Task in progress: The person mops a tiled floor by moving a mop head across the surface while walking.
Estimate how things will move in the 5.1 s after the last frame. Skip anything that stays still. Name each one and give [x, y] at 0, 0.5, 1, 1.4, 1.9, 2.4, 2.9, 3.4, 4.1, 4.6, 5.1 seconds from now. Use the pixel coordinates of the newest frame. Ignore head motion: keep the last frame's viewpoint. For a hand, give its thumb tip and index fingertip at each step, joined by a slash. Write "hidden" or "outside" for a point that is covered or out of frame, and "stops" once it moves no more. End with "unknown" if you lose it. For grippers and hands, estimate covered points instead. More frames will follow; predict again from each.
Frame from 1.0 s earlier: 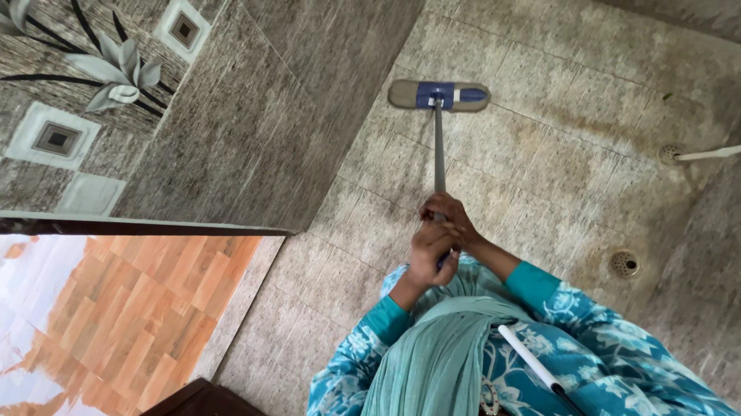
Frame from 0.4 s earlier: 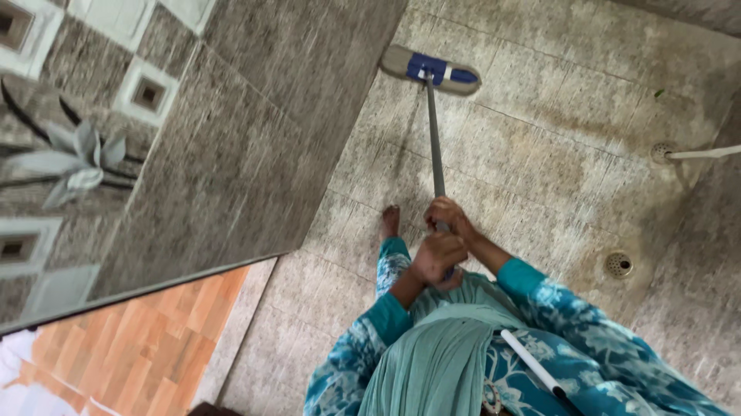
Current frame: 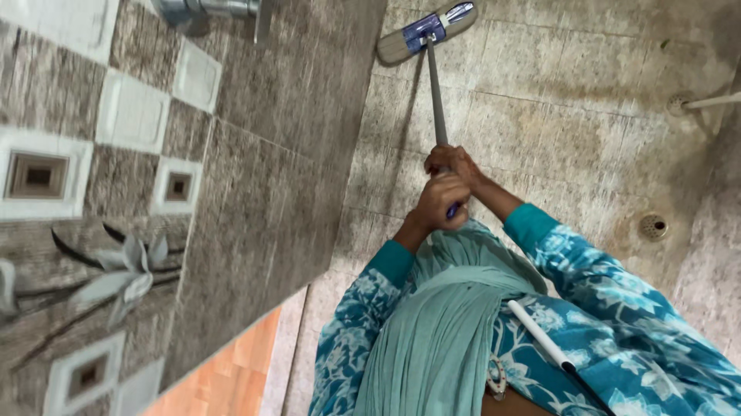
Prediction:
flat mop with grey handle and blue-grey head: [437, 95] [420, 76] outside outside [427, 34] outside [455, 40] [465, 70] [500, 79] [520, 51] [548, 98]
left hand: [462, 209]/[458, 202] [451, 215]/[445, 207] [460, 98]/[454, 88] [460, 104]/[457, 97] [447, 165]/[436, 162] [460, 77]/[454, 53] [474, 163]/[471, 148] [465, 201]/[459, 188] [522, 208]/[501, 201] [538, 166]/[523, 166] [582, 249]/[571, 239]
right hand: [437, 153]/[432, 170] [420, 169]/[417, 164] [432, 68]/[430, 61] [430, 82]/[432, 75] [414, 133]/[419, 131] [440, 72]/[439, 66] [451, 122]/[443, 122] [440, 160]/[442, 158] [469, 161]/[468, 162] [487, 131]/[489, 135] [519, 188]/[517, 182]

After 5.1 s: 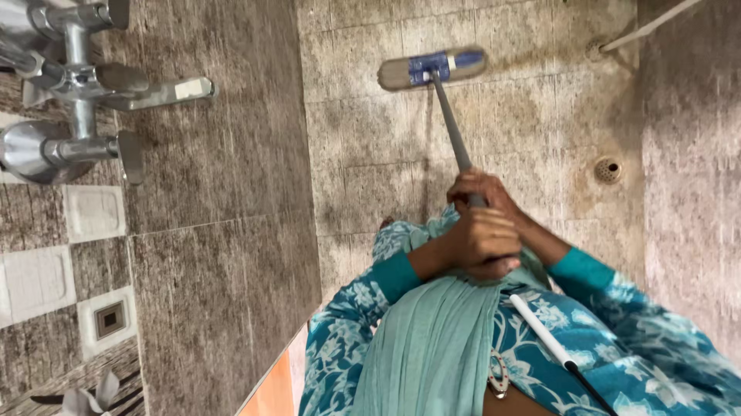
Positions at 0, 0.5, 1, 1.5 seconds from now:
flat mop with grey handle and blue-grey head: [449, 121] [460, 69] [509, 108] [504, 52]
left hand: [514, 264]/[504, 253] [506, 192]/[500, 185] [573, 232]/[572, 225] [547, 176]/[545, 169]
right hand: [456, 203]/[452, 198] [457, 142]/[456, 144] [501, 183]/[496, 176] [495, 132]/[501, 137]

